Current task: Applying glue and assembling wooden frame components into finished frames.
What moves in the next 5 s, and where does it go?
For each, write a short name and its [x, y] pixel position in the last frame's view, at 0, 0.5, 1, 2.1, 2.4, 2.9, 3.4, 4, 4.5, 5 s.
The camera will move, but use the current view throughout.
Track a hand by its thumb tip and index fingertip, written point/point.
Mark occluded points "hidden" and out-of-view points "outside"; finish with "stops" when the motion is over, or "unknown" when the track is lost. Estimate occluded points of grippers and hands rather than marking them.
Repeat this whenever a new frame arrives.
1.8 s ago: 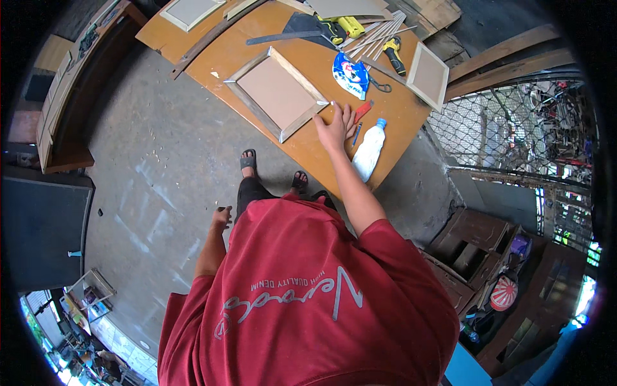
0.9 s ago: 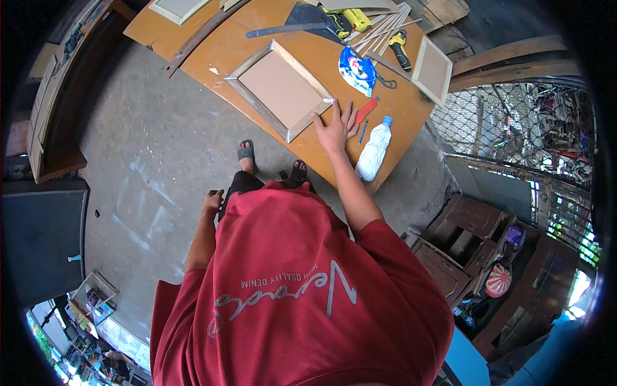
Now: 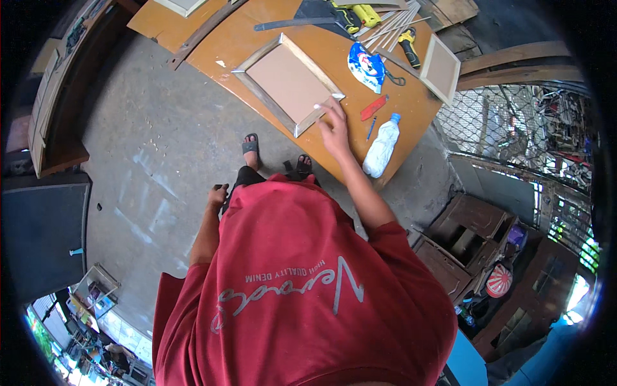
left hand: [227, 183]/[225, 185] [232, 188]/[230, 191] [234, 198]/[232, 201] [231, 194]/[230, 198] [232, 193]/[231, 196] [232, 192]/[230, 195] [230, 197]/[229, 200] [228, 197]/[228, 200] [207, 183]/[206, 185] [197, 181]/[198, 185]
right hand: [320, 120]/[322, 104] [310, 136]/[297, 125] [311, 148]/[296, 137] [306, 140]/[297, 125] [308, 147]/[297, 132] [309, 153]/[297, 137] [308, 154]/[298, 138] [298, 150]/[291, 131] [240, 98]/[256, 72] [231, 96]/[244, 71]

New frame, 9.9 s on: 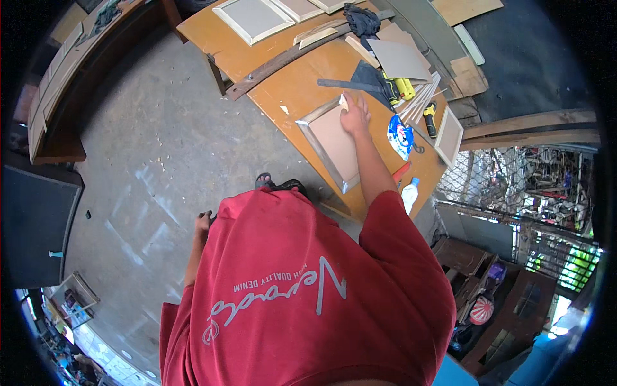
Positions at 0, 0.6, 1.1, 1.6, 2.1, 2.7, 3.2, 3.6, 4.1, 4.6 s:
left hand: [211, 209]/[209, 212] [220, 246]/[222, 248] [228, 247]/[226, 250] [232, 261]/[231, 263] [232, 254]/[231, 256] [237, 263]/[235, 266] [236, 255]/[234, 258] [239, 263]/[238, 267] [231, 258]/[229, 259] [217, 249]/[215, 250]
right hand: [343, 110]/[346, 92] [341, 112]/[340, 92] [341, 115]/[338, 95] [340, 121]/[337, 103] [338, 110]/[338, 93] [340, 111]/[338, 93] [340, 110]/[339, 96] [340, 110]/[339, 96] [355, 147]/[349, 142] [349, 181]/[352, 162]

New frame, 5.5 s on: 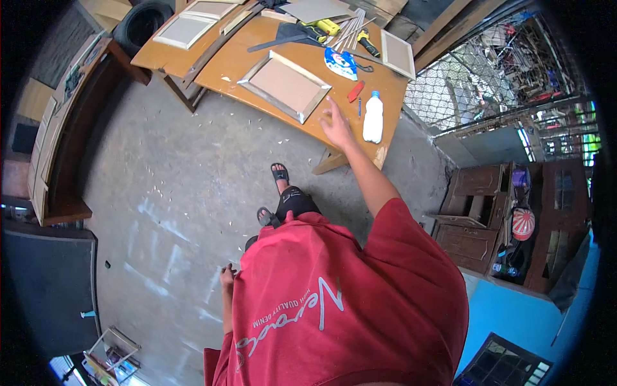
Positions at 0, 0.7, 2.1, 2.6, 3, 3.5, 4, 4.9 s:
white plastic glue bottle: [373, 120] [373, 120] [391, 105] [384, 83] [383, 80] [375, 71] [329, 61] [353, 92]
blue bottle cap: [376, 94] [376, 94] [430, 98] [419, 86] [426, 88] [398, 76] [368, 65] [371, 66]
left hand: [229, 261]/[231, 262] [244, 208]/[243, 212] [392, 108]/[393, 95] [391, 91]/[384, 83] [387, 90]/[379, 81] [378, 82]/[368, 71] [332, 70]/[321, 62] [359, 99]/[349, 90]
right hand: [322, 120]/[330, 98] [369, 95]/[392, 84] [428, 106]/[434, 76] [416, 92]/[413, 67] [420, 94]/[423, 65] [407, 86]/[403, 54] [367, 74]/[363, 39] [378, 68]/[376, 36]

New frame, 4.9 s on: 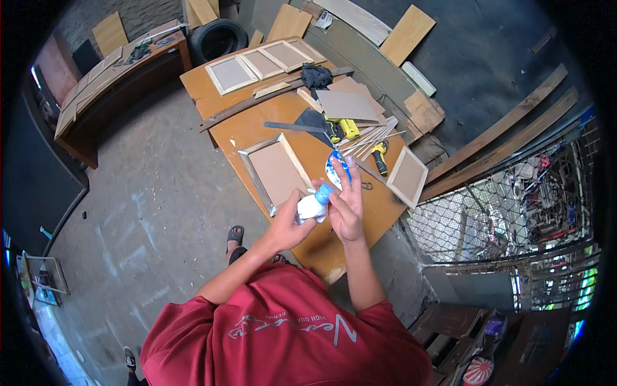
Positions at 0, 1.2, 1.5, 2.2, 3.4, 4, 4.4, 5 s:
white plastic glue bottle: [309, 208] [322, 234] [297, 233] [302, 240] [303, 255] [296, 256] [317, 252] [347, 219]
blue bottle cap: [326, 191] [353, 212] [329, 206] [340, 213] [338, 268] [332, 256] [348, 260] [345, 197]
left hand: [312, 218]/[306, 206] [331, 231]/[332, 218] [313, 226]/[310, 216] [323, 234]/[313, 222] [324, 275]/[319, 258] [320, 262]/[316, 256] [335, 268]/[332, 252] [346, 216]/[340, 216]
right hand: [333, 195]/[350, 158] [359, 216]/[402, 182] [336, 208]/[369, 170] [345, 201]/[360, 170] [341, 259]/[361, 239] [335, 243]/[353, 221] [353, 249]/[371, 233] [345, 229]/[373, 224]

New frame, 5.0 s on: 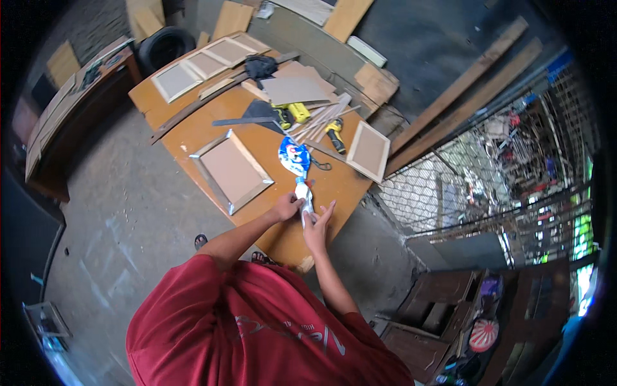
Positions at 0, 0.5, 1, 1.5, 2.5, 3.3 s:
dark gray rag: [260, 67] [260, 67] [260, 67] [260, 67] [257, 64] [165, 101]
left hand: [305, 200]/[300, 200] [221, 198]/[224, 202] [169, 191]/[173, 194] [146, 175]/[151, 177] [123, 145]/[126, 149] [204, 98]/[211, 110]
right hand: [306, 213]/[334, 202] [293, 211]/[319, 197] [271, 168]/[262, 163] [244, 135]/[232, 125] [259, 69]/[280, 64] [138, 77]/[167, 71]

